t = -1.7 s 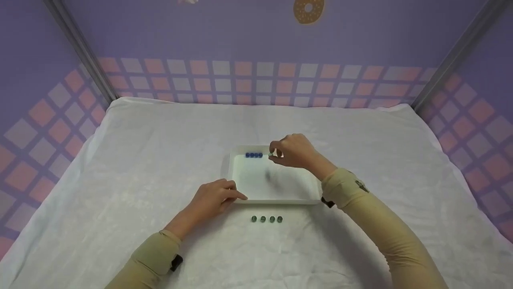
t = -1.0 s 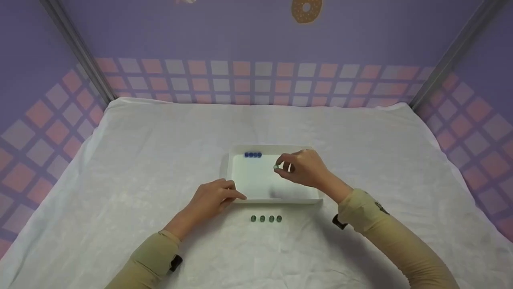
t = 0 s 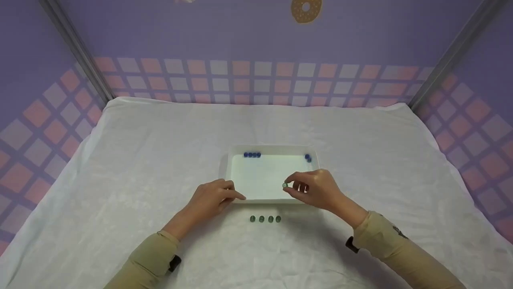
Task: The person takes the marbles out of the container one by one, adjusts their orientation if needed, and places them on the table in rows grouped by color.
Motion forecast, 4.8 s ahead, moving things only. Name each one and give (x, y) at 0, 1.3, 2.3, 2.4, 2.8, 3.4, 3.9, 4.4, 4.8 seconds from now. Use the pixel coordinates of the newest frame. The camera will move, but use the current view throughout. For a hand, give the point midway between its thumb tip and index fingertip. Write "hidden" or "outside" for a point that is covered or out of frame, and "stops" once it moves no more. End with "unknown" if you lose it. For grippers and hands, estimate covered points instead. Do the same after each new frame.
green glass marble: (285, 185) (286, 214) (287, 218) stops
right hand: (283, 184) (284, 212) (283, 216) stops

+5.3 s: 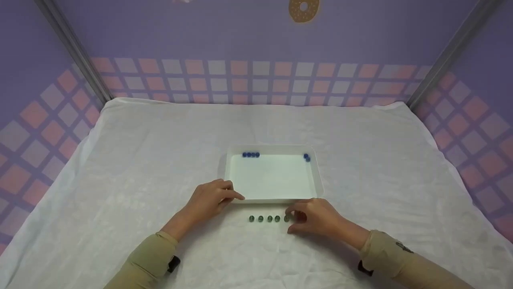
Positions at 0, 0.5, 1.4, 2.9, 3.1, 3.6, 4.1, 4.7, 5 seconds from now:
right hand: (284, 219) (286, 219) (299, 210) (302, 140) (303, 138) (305, 143) (308, 148) (306, 145) (303, 144)

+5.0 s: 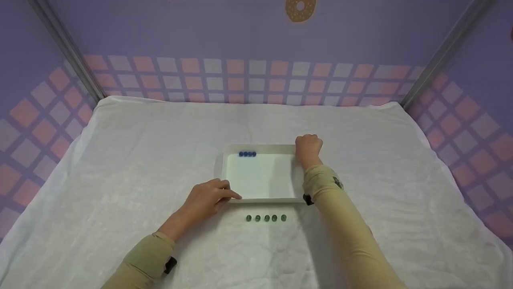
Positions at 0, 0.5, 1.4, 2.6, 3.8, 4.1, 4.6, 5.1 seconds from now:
blue glass marble: hidden hidden hidden (289, 153) (271, 179) (265, 192) (254, 212) (248, 223)
right hand: (300, 144) (300, 145) (301, 148) (287, 150) (268, 178) (263, 191) (250, 211) (245, 221)

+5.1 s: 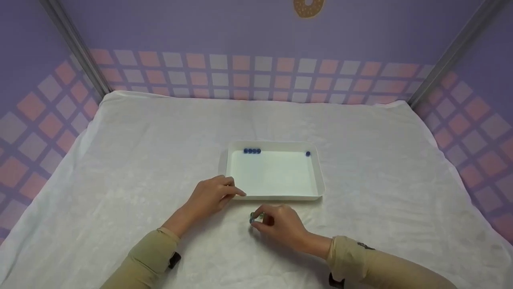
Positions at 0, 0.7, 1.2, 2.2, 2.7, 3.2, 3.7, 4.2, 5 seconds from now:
right hand: (249, 218) (252, 223) (250, 224) (250, 224) (251, 224) (252, 224) (248, 226) (248, 225) (258, 199)

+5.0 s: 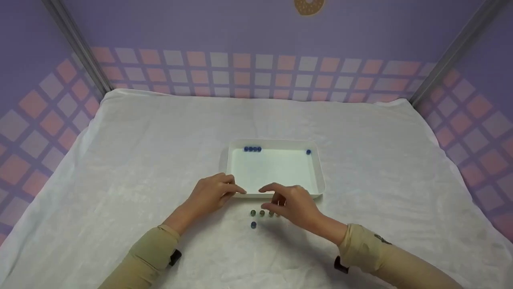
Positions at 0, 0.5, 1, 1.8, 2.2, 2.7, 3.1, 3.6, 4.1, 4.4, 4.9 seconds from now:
right hand: (258, 196) (266, 176) (272, 167) (284, 149) (291, 144) (297, 142) (302, 143) (305, 144) stops

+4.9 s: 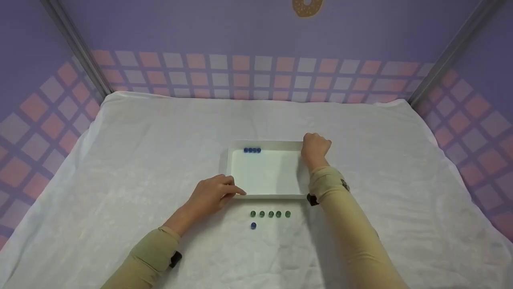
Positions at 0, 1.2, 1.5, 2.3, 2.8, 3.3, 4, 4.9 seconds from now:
blue glass marble: hidden hidden (300, 152) (286, 152) (275, 158) (270, 166) (265, 198) (261, 221)
right hand: (306, 142) (302, 149) (299, 148) (284, 150) (271, 156) (266, 165) (261, 196) (258, 218)

